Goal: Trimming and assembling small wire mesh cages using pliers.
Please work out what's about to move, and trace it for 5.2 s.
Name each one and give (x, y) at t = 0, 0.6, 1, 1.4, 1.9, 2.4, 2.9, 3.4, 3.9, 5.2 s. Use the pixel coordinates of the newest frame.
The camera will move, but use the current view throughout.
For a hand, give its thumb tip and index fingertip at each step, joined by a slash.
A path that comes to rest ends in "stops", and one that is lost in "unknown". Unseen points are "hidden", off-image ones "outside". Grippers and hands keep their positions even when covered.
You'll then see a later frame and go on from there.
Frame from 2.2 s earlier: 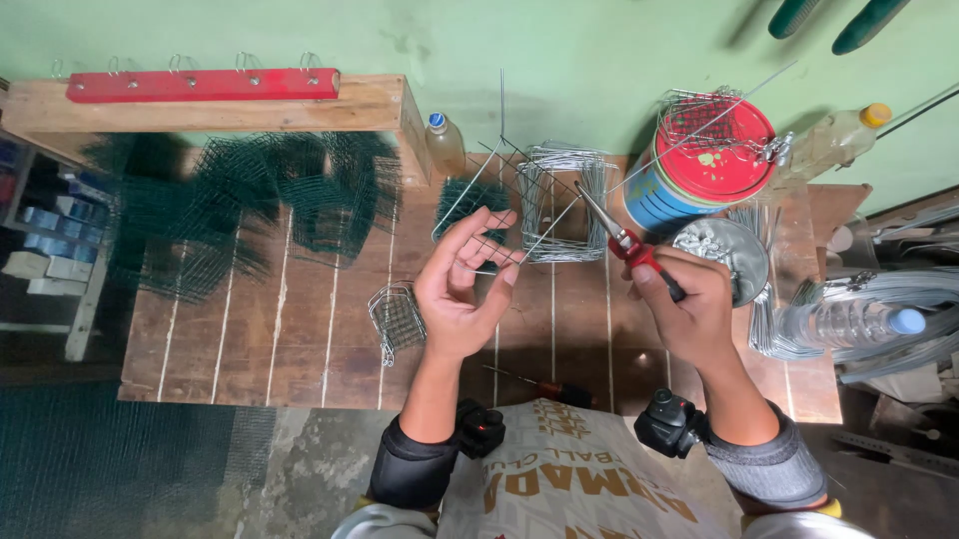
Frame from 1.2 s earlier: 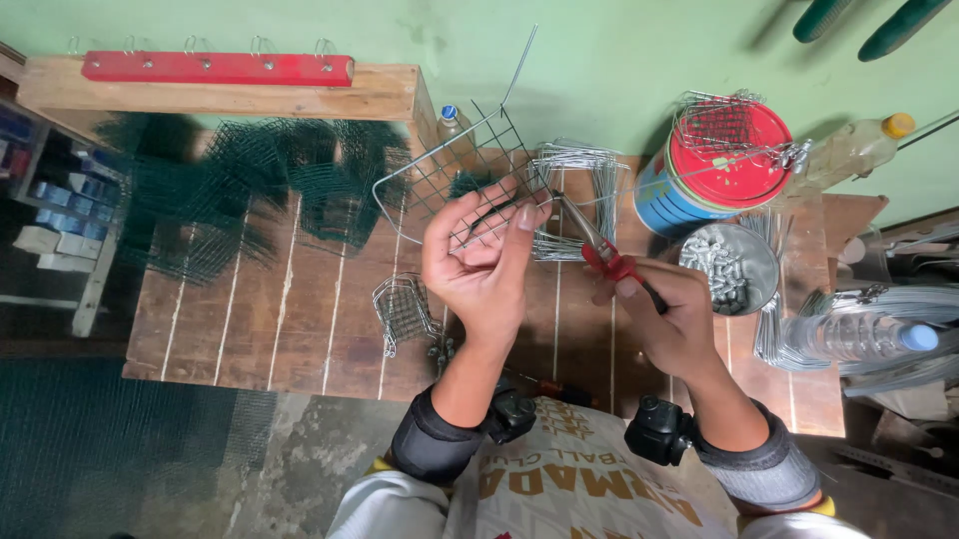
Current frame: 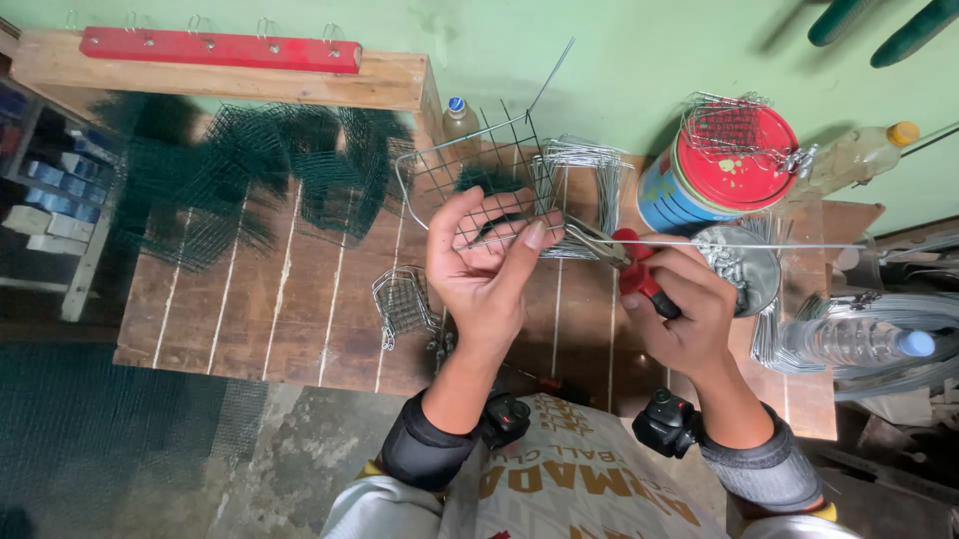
red-handled needle-nose pliers: (626, 259) (612, 280) (620, 287) (630, 264) (637, 274) (635, 279) (639, 282) stops
wire mesh piece with bent wire frame: (491, 187) (497, 202) (522, 244) (501, 200) (551, 202) (539, 197) (545, 205) (539, 204) (548, 220) (532, 222)
left hand: (530, 232)/(482, 186) (539, 239)/(493, 214) (552, 243)/(535, 261) (539, 242)/(496, 204) (557, 262)/(538, 185) (562, 259)/(528, 187) (568, 262)/(524, 209) (565, 258)/(523, 208) (574, 264)/(535, 233) (569, 261)/(517, 233)
right hand: (629, 296)/(638, 279) (627, 301)/(613, 314) (637, 309)/(637, 331) (624, 300)/(638, 288) (627, 284)/(648, 283) (635, 290)/(641, 288) (625, 299)/(641, 290) (634, 300)/(641, 293) (644, 305)/(652, 303) (625, 309)/(647, 303)

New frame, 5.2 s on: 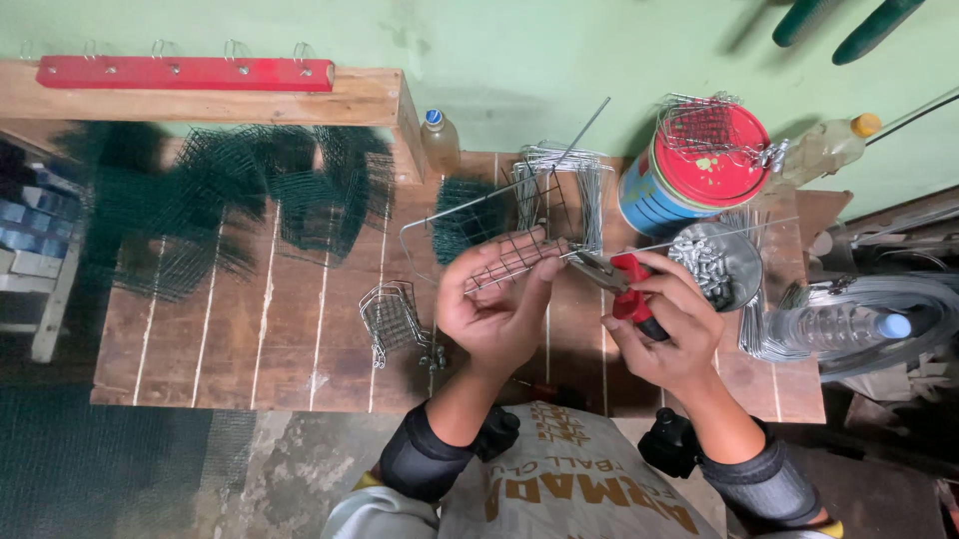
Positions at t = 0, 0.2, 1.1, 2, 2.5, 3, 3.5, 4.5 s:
red-handled needle-nose pliers: (625, 283) (625, 282) (630, 271) (639, 277) (683, 287) (684, 266) (639, 231) (642, 213)
wire mesh piece with bent wire frame: (509, 232) (506, 228) (514, 214) (517, 284) (561, 280) (577, 285) (555, 259) (562, 278)
left hand: (549, 268)/(495, 245) (544, 264)/(491, 235) (492, 266)/(485, 218) (480, 267)/(478, 237) (520, 260)/(527, 231) (550, 303)/(539, 213) (542, 274)/(449, 198) (557, 306)/(575, 291)
right hand: (608, 311)/(629, 303) (613, 304)/(624, 302) (626, 292)/(635, 288) (635, 298)/(650, 292) (674, 305)/(694, 303) (676, 286)/(694, 283) (620, 275)/(626, 274) (616, 251)/(640, 270)

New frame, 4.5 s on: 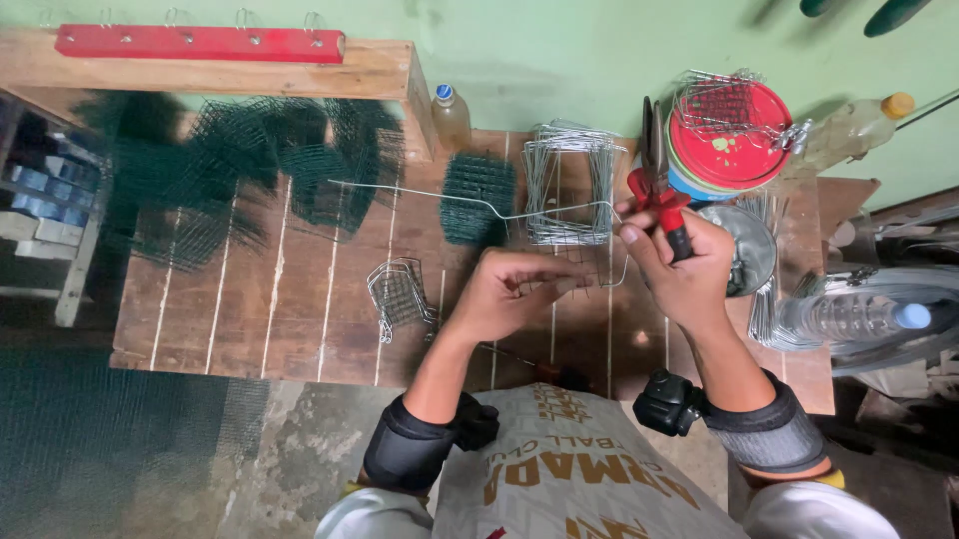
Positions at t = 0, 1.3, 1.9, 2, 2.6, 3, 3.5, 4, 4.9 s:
red-handled needle-nose pliers: (656, 192) (610, 236) (606, 226) (609, 224) (614, 226) (617, 233) (613, 243) (612, 234) (603, 247)
wire mesh piece with bent wire frame: (569, 258) (511, 165) (496, 177) (503, 178) (511, 189) (516, 198) (517, 203) stops
left hand: (563, 286)/(582, 270) (529, 197)/(535, 174) (516, 219)/(506, 174) (521, 224)/(514, 179) (527, 236)/(521, 186) (532, 245)/(533, 194) (535, 242)/(532, 196) (534, 234)/(525, 193) (531, 223)/(522, 186)
right hand: (627, 231)/(651, 251) (618, 256)/(630, 276) (595, 248)/(607, 239) (598, 238)/(611, 236) (610, 233)/(616, 231) (616, 237)/(625, 237) (611, 238)/(620, 247) (611, 242)/(618, 238) (605, 272)/(603, 266)

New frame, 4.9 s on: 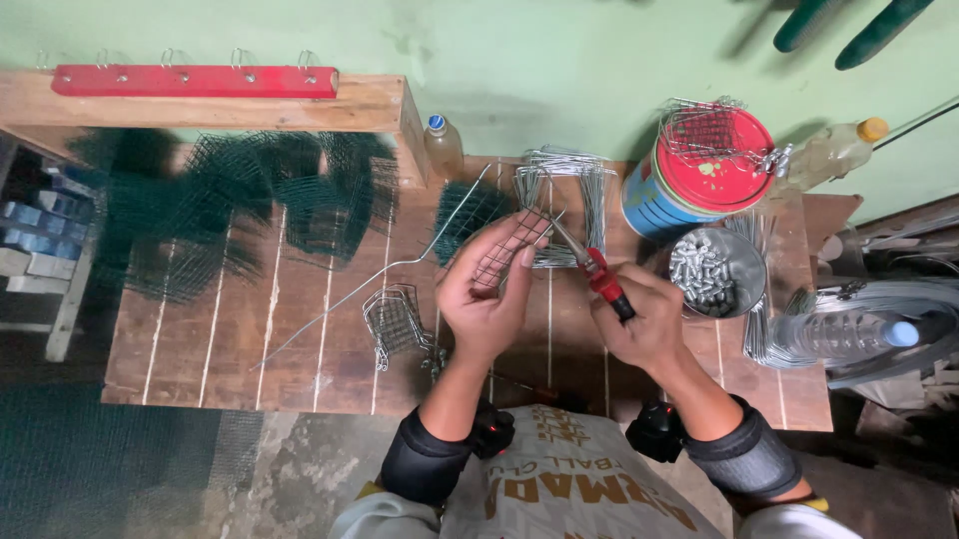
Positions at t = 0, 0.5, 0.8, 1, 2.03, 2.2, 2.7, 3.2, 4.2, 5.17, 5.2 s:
red-handled needle-nose pliers: (596, 271) (603, 260) (602, 265) (600, 272) (618, 271) (618, 272) (621, 283) (633, 276) (585, 296) (577, 292) (577, 292)
wire mesh piece with bent wire frame: (506, 234) (504, 229) (504, 230) (505, 233) (514, 246) (518, 250) (528, 257) (534, 264) (495, 225) (485, 221) (485, 222)
left hand: (526, 249)/(516, 215) (523, 258)/(506, 209) (530, 256)/(509, 209) (529, 256)/(514, 218) (519, 274)/(511, 214) (519, 278)/(520, 220) (532, 290)/(533, 230) (517, 312)/(543, 248) (510, 282)/(503, 238) stops
right hand: (599, 295)/(597, 289) (603, 277)/(612, 273) (605, 284)/(607, 280) (608, 298)/(607, 294) (623, 281)/(634, 284) (625, 276)/(638, 281) (588, 300)/(634, 286) (618, 285)/(642, 287) (583, 322)/(594, 312) (579, 318)/(586, 313) (579, 318)/(585, 312)

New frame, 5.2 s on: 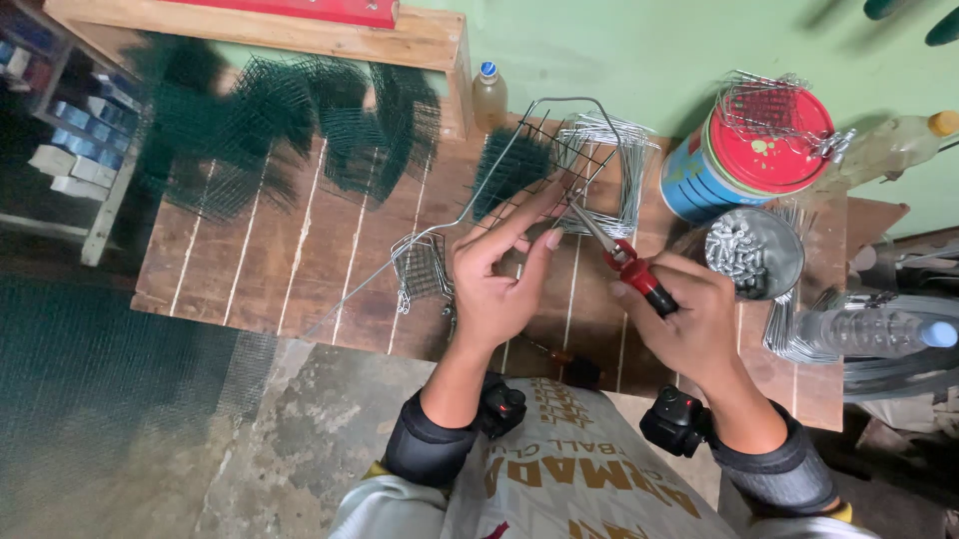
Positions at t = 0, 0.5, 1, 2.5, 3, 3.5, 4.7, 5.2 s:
red-handled needle-nose pliers: (623, 260) (621, 248) (625, 251) (635, 256) (646, 252) (628, 270) (618, 260) (619, 260)
wire mesh piece with bent wire frame: (545, 168) (541, 158) (541, 159) (575, 169) (594, 166) (536, 118) (538, 136) (555, 136)
left hand: (555, 233)/(558, 183) (553, 226)/(554, 173) (555, 224)/(557, 170) (574, 244)/(578, 181) (554, 275)/(578, 198) (557, 246)/(533, 150) (555, 230)/(540, 163) (561, 237)/(552, 164)
right hand: (621, 287)/(628, 282) (620, 280)/(626, 273) (621, 277)/(628, 273) (624, 267)/(642, 275) (634, 274)/(648, 268) (619, 299)/(631, 282) stops

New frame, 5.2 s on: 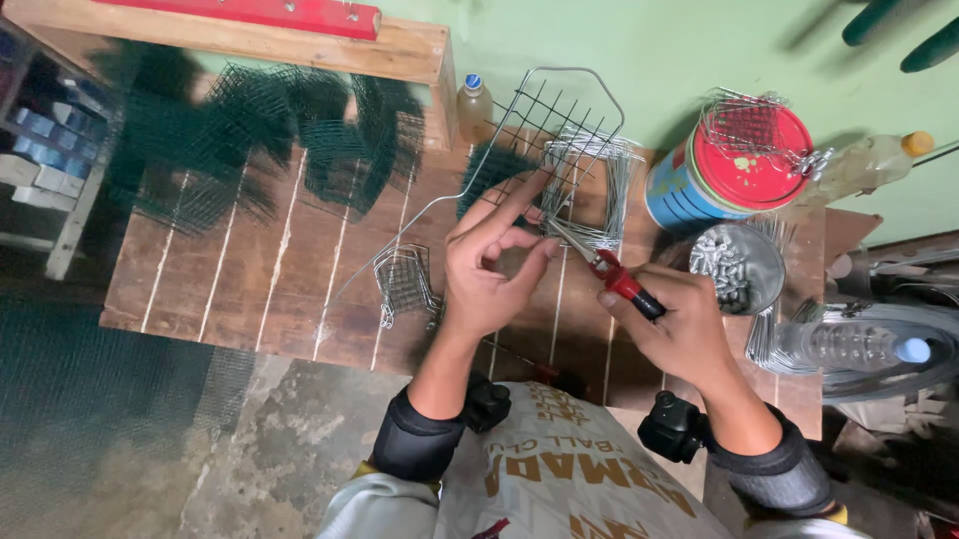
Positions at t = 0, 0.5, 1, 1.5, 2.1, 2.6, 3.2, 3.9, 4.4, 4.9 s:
red-handled needle-nose pliers: (607, 268) (611, 272) (618, 277) (610, 274) (605, 275) (604, 280) (591, 284) (605, 274) (610, 286) (609, 289)
wire mesh piece with bent wire frame: (545, 147) (574, 168) (556, 167) (556, 181) (555, 188) (560, 183) (548, 164) (557, 174) (565, 175) (581, 184)
left hand: (552, 245)/(543, 174) (540, 239)/(571, 192) (548, 269)/(539, 194) (541, 297)/(532, 197) (536, 307)/(526, 201) (543, 307)/(532, 199) (547, 277)/(531, 193) (551, 276)/(542, 202) (558, 268)/(562, 201) (557, 264)/(562, 207)
right hand: (607, 299)/(621, 296) (610, 304)/(625, 299) (611, 311)/(625, 297) (605, 298)/(625, 292) (593, 295)/(623, 288) (596, 298)/(616, 282) (599, 318)/(603, 311) (600, 301)/(620, 290) (611, 315)/(617, 303) (610, 319)/(613, 314)

